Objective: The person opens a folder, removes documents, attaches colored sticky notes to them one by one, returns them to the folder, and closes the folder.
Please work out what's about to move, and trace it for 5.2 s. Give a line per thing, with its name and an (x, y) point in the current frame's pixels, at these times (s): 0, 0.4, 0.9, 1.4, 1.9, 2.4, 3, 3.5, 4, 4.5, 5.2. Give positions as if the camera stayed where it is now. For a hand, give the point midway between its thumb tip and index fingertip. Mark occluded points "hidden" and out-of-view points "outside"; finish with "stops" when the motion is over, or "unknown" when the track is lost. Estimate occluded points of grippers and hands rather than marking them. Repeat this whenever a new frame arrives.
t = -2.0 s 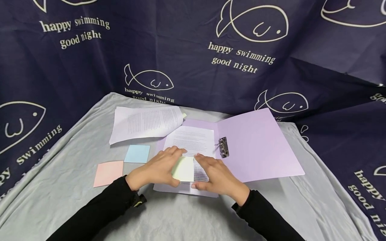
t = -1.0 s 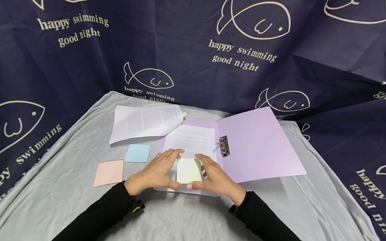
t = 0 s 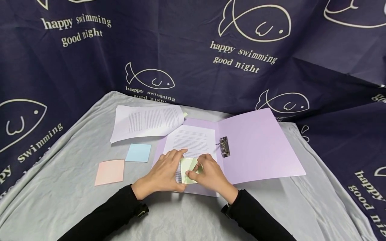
green sticky note pad: (188, 171) (186, 170) (181, 170) (179, 170) (178, 171) (177, 171) (166, 168) (164, 171) (149, 188) (138, 196) (137, 200)
single green sticky note: (193, 170) (193, 169) (194, 171) (198, 169) (198, 170) (200, 171) (207, 169) (206, 169) (200, 156) (196, 147) (192, 145)
left hand: (184, 169) (184, 173) (178, 173) (175, 173) (173, 174) (170, 174) (160, 172) (157, 175) (142, 193) (128, 202) (155, 188)
right hand: (189, 174) (190, 170) (194, 169) (201, 169) (202, 170) (205, 170) (213, 169) (211, 168) (203, 153) (198, 143) (198, 145)

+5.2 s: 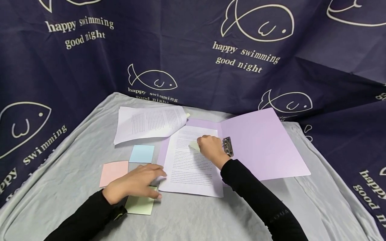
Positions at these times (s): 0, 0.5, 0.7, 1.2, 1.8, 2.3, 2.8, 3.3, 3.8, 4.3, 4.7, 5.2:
single green sticky note: (195, 145) (192, 150) (191, 152) (192, 154) (192, 153) (192, 156) (192, 156) (194, 154) stops
left hand: (159, 189) (165, 192) (165, 192) (165, 191) (166, 185) (172, 179) stops
right hand: (201, 146) (197, 154) (196, 156) (191, 162) (191, 161) (187, 156) (187, 157) (194, 158) (202, 159) (191, 158) (183, 158) (191, 160)

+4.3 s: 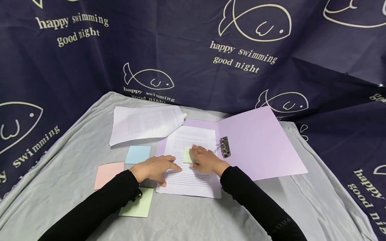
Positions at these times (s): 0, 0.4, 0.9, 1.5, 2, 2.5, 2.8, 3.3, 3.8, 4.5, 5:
left hand: (170, 180) (170, 180) (170, 180) (170, 180) (170, 179) (170, 180) (170, 180) (171, 180) (170, 180) (155, 145) (110, 130)
right hand: (188, 158) (181, 159) (188, 161) (198, 162) (198, 167) (200, 178) (200, 183) (201, 210) unknown

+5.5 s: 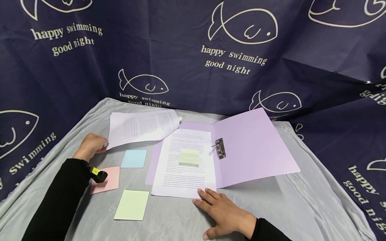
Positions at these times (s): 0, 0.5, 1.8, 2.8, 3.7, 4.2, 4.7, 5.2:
left hand: (102, 144) (104, 142) (103, 127) (130, 146) (147, 175) (158, 187) (159, 193) (158, 198)

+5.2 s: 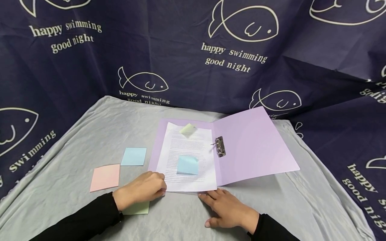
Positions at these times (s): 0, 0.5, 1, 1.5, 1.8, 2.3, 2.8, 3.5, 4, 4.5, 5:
printed paper document: (189, 157) (187, 156) (187, 156) (186, 157) (186, 158) (185, 158) (184, 159) (184, 161) (185, 162) stops
left hand: (158, 196) (158, 197) (158, 199) (159, 199) (158, 199) (158, 200) (156, 205) stops
right hand: (199, 211) (208, 201) (211, 187) (210, 180) (212, 176) (206, 176) (205, 176) (212, 175) (206, 182) (211, 186) (207, 185)

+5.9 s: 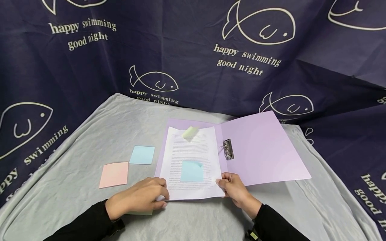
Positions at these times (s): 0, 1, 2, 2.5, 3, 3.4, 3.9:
printed paper document: (192, 163) (213, 141) (262, 148) (263, 158) (260, 159) stops
left hand: (164, 206) (159, 202) (159, 199) (162, 196) (164, 190) (166, 184) (165, 168)
right hand: (214, 183) (239, 160) (288, 171) (291, 179) unknown

